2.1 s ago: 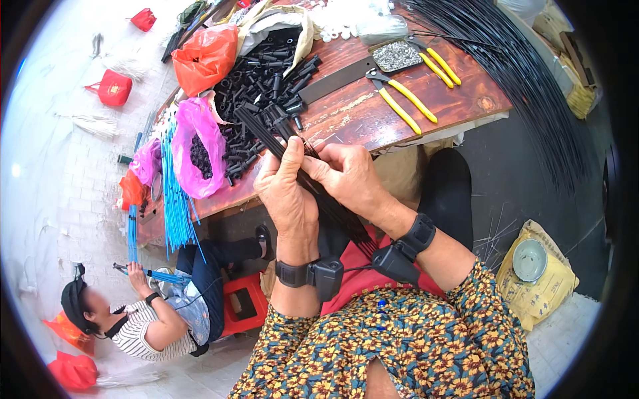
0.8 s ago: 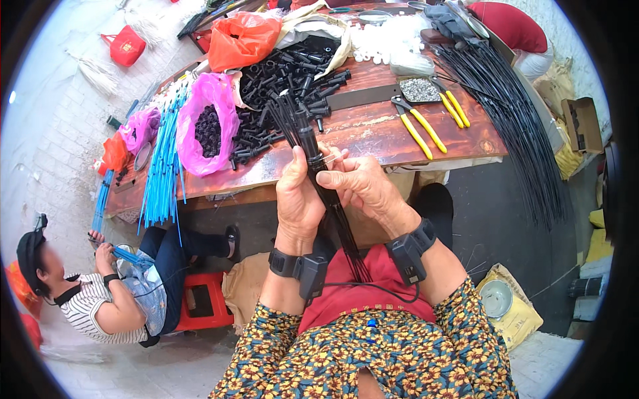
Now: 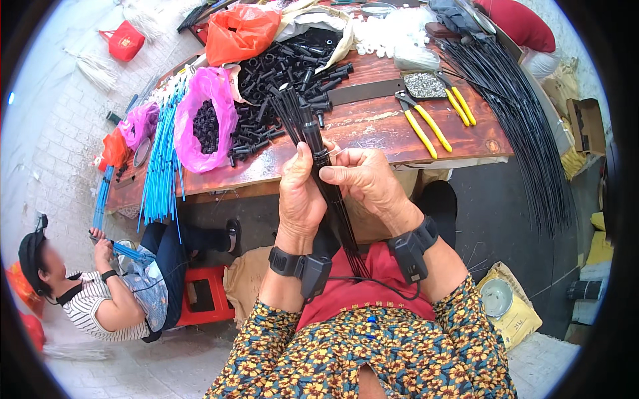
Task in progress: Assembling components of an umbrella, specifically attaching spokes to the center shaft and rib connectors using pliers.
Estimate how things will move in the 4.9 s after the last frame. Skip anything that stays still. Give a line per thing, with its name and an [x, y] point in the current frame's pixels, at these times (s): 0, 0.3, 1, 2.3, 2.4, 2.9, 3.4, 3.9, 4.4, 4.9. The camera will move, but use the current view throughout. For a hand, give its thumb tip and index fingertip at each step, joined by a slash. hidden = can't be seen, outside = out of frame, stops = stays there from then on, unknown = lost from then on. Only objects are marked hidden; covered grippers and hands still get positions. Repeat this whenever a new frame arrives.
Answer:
black umbrella rib and shaft bundle: [324, 178] [322, 174] [325, 174] [318, 174] [316, 176] [325, 171] [311, 175] [325, 175] [330, 173] [339, 176]
yellow-handled pliers: [419, 122] [419, 122] [419, 122] [419, 122] [419, 122] [419, 122] [418, 125] [376, 180] [380, 168] [396, 170]
left hand: [295, 143]/[324, 144] [292, 143]/[321, 145] [293, 146]/[327, 148] [291, 150]/[335, 142] [286, 150]/[330, 145] [297, 151]/[334, 167] [273, 152]/[328, 150] [287, 145]/[348, 150] [296, 145]/[352, 148] [366, 176]/[361, 159]
right hand: [323, 170]/[334, 177] [322, 172]/[338, 184] [330, 173]/[333, 156] [331, 167]/[332, 179] [333, 177]/[333, 177] [344, 159]/[345, 160] [412, 134]/[428, 124] [382, 200]/[378, 160] [392, 171]/[386, 145] [417, 186]/[404, 148]

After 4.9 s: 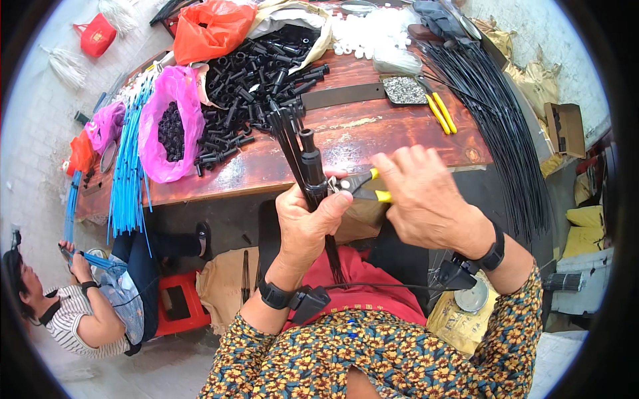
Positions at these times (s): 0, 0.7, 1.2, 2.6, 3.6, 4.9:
black umbrella rib and shaft bundle: [316, 192] [321, 196] [320, 190] [320, 192] [306, 185] [299, 187]
yellow-handled pliers: [377, 186] [384, 223] [378, 209] [380, 192] [368, 168] [353, 177]
left hand: [346, 194]/[338, 172] [353, 210]/[351, 180] [355, 197]/[350, 177] [281, 156]/[349, 177] [265, 154]/[317, 176] [257, 149]/[315, 159]
right hand: [397, 199]/[385, 161] [394, 262]/[377, 252] [391, 239]/[391, 202] [398, 202]/[397, 187] [388, 171]/[382, 130] [370, 188]/[371, 145]

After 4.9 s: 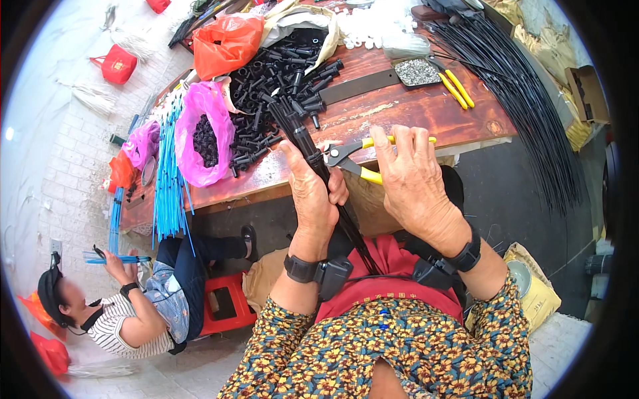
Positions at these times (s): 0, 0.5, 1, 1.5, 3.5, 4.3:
black umbrella rib and shaft bundle: [323, 176] [326, 174] [329, 169] [329, 180] [349, 177] [336, 174]
yellow-handled pliers: [369, 160] [373, 165] [376, 160] [387, 155] [414, 182] [388, 167]
left hand: [279, 145]/[336, 149] [281, 144]/[344, 148] [286, 143]/[343, 148] [278, 164]/[328, 137] [369, 179]/[375, 159] [293, 146]/[360, 148]
right hand: [391, 170]/[384, 127] [393, 170]/[389, 147] [395, 164]/[394, 146] [408, 160]/[408, 143] [446, 209]/[437, 194] [416, 176]/[398, 136]

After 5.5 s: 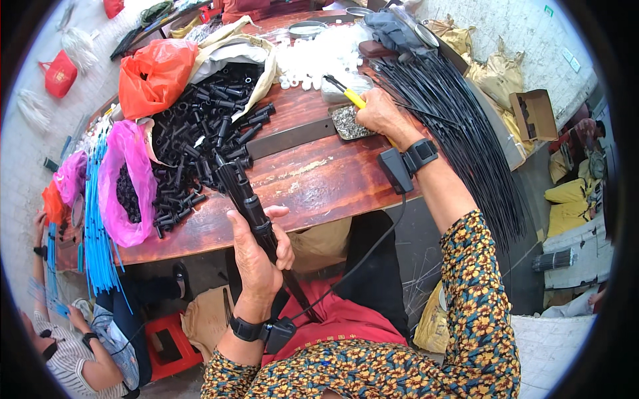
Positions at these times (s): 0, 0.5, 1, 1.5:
black umbrella rib and shaft bundle: [264, 233] [269, 235] [266, 249] [270, 251]
yellow-handled pliers: [357, 101] [363, 129] [318, 197] [329, 202]
right hand: [362, 110]/[362, 107] [336, 159]/[332, 143] [280, 227]/[283, 205] [280, 229]/[286, 209]

